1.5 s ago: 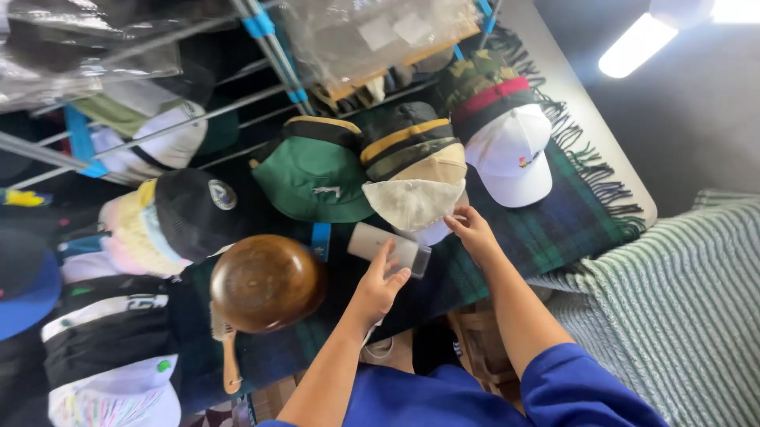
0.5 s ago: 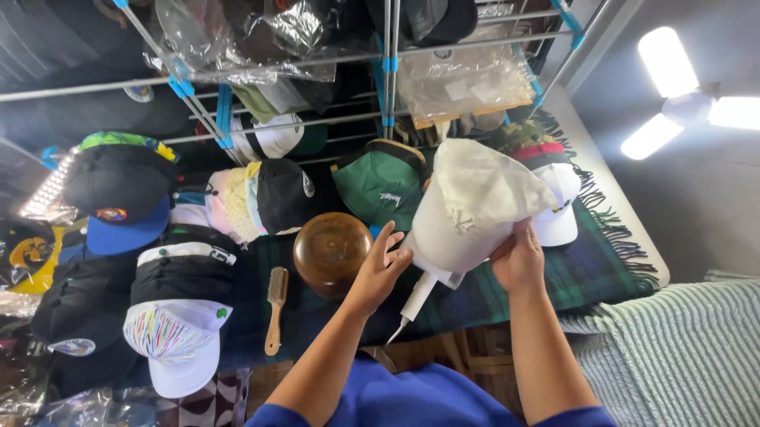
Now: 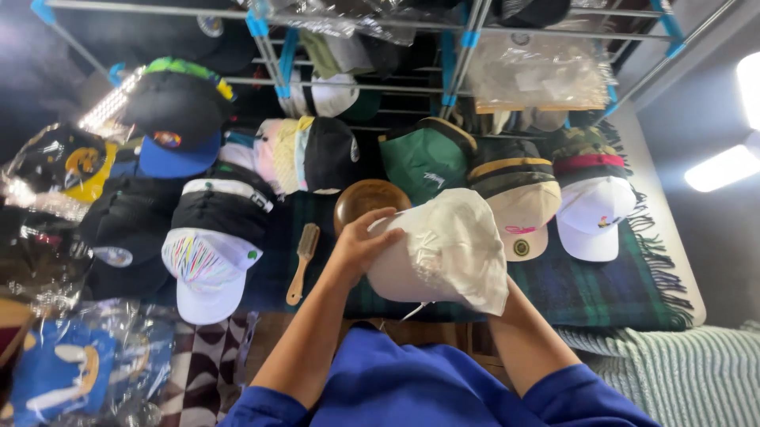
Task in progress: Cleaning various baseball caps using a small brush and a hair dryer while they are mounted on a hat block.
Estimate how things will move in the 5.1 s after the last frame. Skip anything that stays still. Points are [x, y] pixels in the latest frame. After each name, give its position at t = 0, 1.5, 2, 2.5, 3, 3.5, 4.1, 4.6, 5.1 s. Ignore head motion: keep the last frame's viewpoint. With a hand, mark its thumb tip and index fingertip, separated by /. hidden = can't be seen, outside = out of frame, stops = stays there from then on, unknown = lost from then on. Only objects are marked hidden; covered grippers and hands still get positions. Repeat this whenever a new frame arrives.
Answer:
white mesh baseball cap: [442, 253] [381, 234] [375, 231] [373, 226] [373, 226] [371, 227] [361, 237] stops
small wooden brush: [303, 261] [303, 261] [303, 261] [303, 261] [303, 261] [303, 261] [304, 252] [300, 224] [321, 216]
left hand: [404, 233]/[394, 211] [366, 279]/[337, 266] [387, 275]/[324, 242] [383, 269]/[329, 244] [382, 274]/[328, 247] [385, 274]/[336, 252] [326, 279]/[298, 258] [299, 251]/[297, 238] [320, 244]/[310, 224]
right hand: [473, 207]/[448, 203] [388, 183]/[386, 180] [391, 167]/[377, 175] [397, 159]/[373, 174] [388, 176]/[382, 180] [392, 200]/[388, 186] [380, 196]/[377, 182] [364, 213]/[364, 199] [388, 204]/[389, 188]

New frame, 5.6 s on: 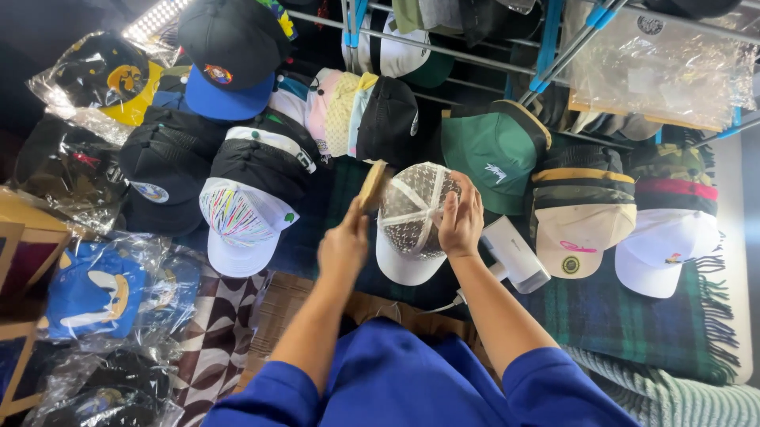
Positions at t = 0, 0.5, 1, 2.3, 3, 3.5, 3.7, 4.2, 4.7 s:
white mesh baseball cap: [414, 221] [417, 217] [417, 218] [422, 213] [426, 221] [440, 230] [440, 234] [425, 231] [400, 205]
small wooden brush: [369, 193] [387, 145] [379, 170] [376, 171] [459, 172] hidden hidden hidden hidden
left hand: [363, 221]/[358, 199] [379, 167]/[377, 161] [362, 185]/[363, 175] [362, 184]/[364, 178] [450, 167]/[443, 165] [487, 199]/[480, 190] [487, 195]/[494, 173] [457, 197]/[455, 191] [471, 242]/[463, 244]
right hand: [455, 195]/[453, 175] [451, 192]/[454, 173] [451, 193]/[454, 173] [421, 219]/[468, 179] [426, 228]/[468, 224] [438, 229]/[471, 229] [438, 226]/[470, 231] [434, 230]/[463, 237] [429, 267]/[428, 266]

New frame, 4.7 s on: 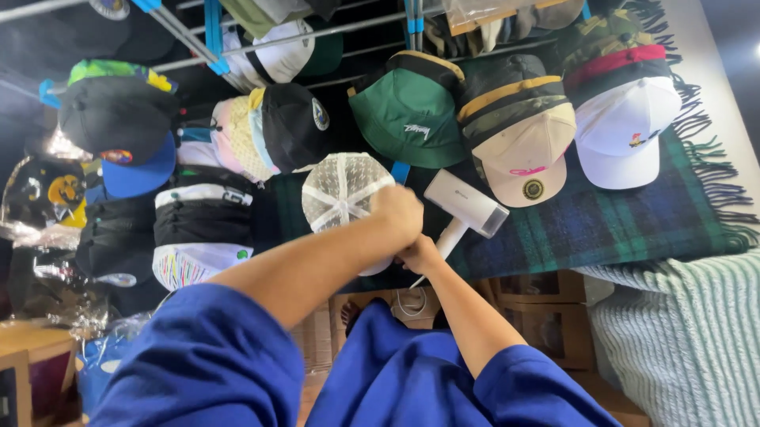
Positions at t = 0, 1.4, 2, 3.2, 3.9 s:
white mesh baseball cap: [346, 202] [366, 214] [370, 212] [338, 227] [337, 228]
small wooden brush: hidden [333, 187] [319, 178] [346, 266] [411, 224]
left hand: [408, 216]/[404, 220] [316, 224]/[322, 200] [308, 215]/[310, 191] [371, 291]/[354, 280] [407, 242]/[402, 236]
right hand: [395, 249]/[397, 247] [394, 254]/[401, 251] [395, 253]/[404, 253] [309, 186]/[306, 177] [316, 184]/[311, 179]

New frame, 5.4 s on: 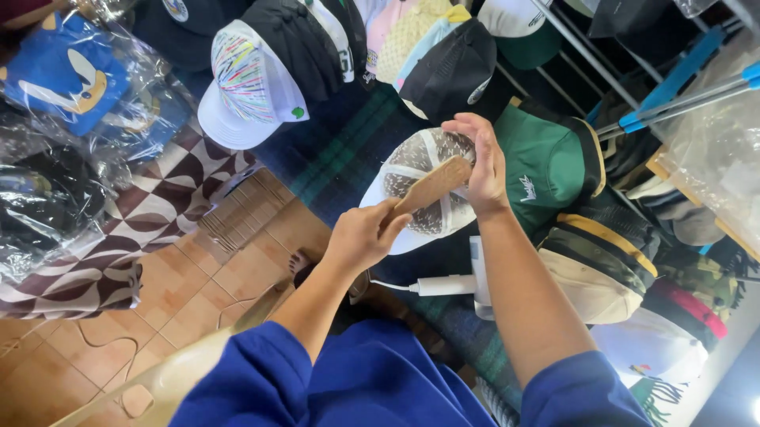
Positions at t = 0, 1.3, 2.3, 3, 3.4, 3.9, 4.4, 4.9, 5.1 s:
small wooden brush: [427, 190] [426, 146] [360, 190] [362, 223] [434, 255] [336, 250] [356, 174] [365, 162] [364, 159]
left hand: [407, 219]/[402, 204] [409, 176]/[410, 147] [354, 215]/[352, 199] [361, 257]/[352, 232] [408, 267]/[421, 254] [328, 276]/[327, 256] [346, 199]/[345, 195] [355, 176]/[349, 176] [351, 164]/[350, 154]
right hand: [489, 131]/[455, 117] [472, 132]/[467, 122] [468, 136]/[459, 134] [469, 136]/[459, 140] [468, 135]/[459, 139] [471, 132]/[459, 139] [476, 134]/[468, 134] [484, 196]/[493, 186] [462, 288]/[455, 284]

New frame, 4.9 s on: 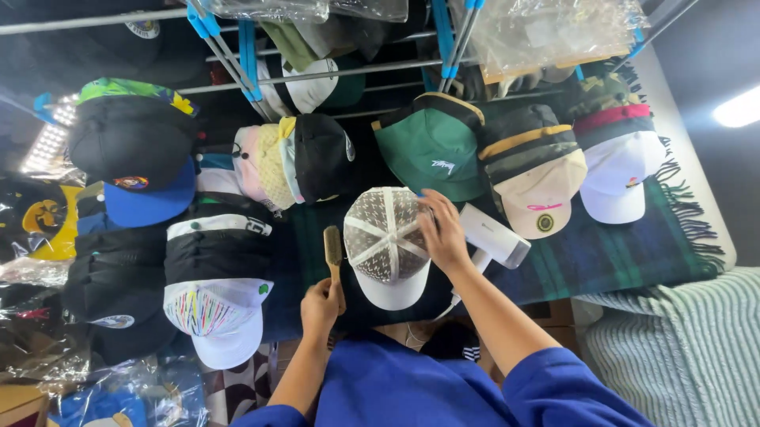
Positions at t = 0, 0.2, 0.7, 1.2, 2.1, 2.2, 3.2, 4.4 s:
white mesh baseball cap: [387, 244] [389, 243] [402, 250] [403, 253] [402, 250] [398, 252] [399, 250] [400, 245]
white hair dryer: [493, 238] [489, 238] [487, 238] [484, 235] [483, 214] [464, 210] [422, 176] [483, 206]
left hand: [338, 280]/[335, 282] [328, 279]/[320, 272] [419, 221]/[417, 202] [414, 217]/[416, 203] [398, 199]/[395, 184] [398, 196]/[394, 182] [375, 190]/[377, 185] [374, 194]/[374, 188]
right hand: [422, 215]/[420, 202] [479, 266]/[473, 268] [462, 268]/[477, 274] [478, 280]/[482, 264] [485, 262]/[497, 237] [475, 262]/[487, 228] [463, 216]/[454, 177] [489, 246]/[489, 238]

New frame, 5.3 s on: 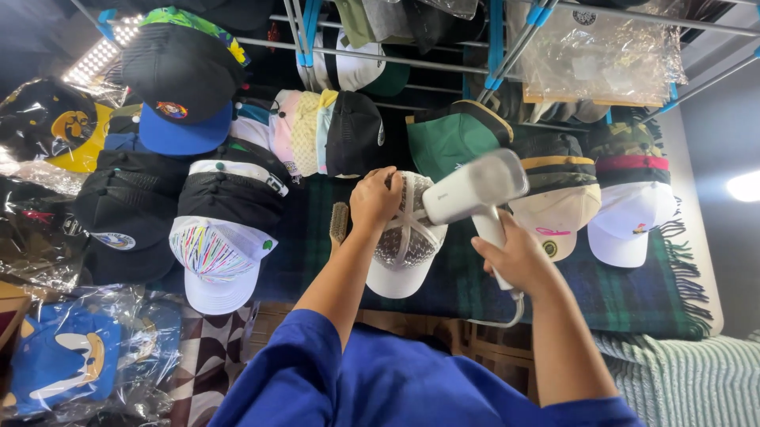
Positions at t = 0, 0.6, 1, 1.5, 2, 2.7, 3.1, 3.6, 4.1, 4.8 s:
white mesh baseball cap: [406, 234] [406, 233] [403, 232] [399, 227] [388, 226] [397, 230] [402, 243] [405, 231] [404, 224] [412, 229]
white hair dryer: [475, 190] [424, 162] [398, 145] [352, 137] [313, 191] [382, 128] [374, 183] [472, 171] [498, 235] [466, 209]
left hand: [395, 176]/[392, 170] [414, 227]/[368, 183] [411, 228]/[354, 198] [407, 229]/[353, 211] [392, 242]/[347, 234] [394, 242]/[352, 237] [395, 240]/[354, 232] [379, 264]/[365, 254] [437, 276]/[432, 292] [416, 187]/[420, 175]
right hand: [474, 244]/[485, 217] [451, 209]/[453, 178] [419, 191]/[432, 159] [367, 177]/[389, 158] [339, 197]/[349, 189] [402, 158]/[410, 136] [403, 217]/[403, 182] [482, 216]/[487, 200] [496, 282]/[495, 269] [467, 262]/[479, 232]

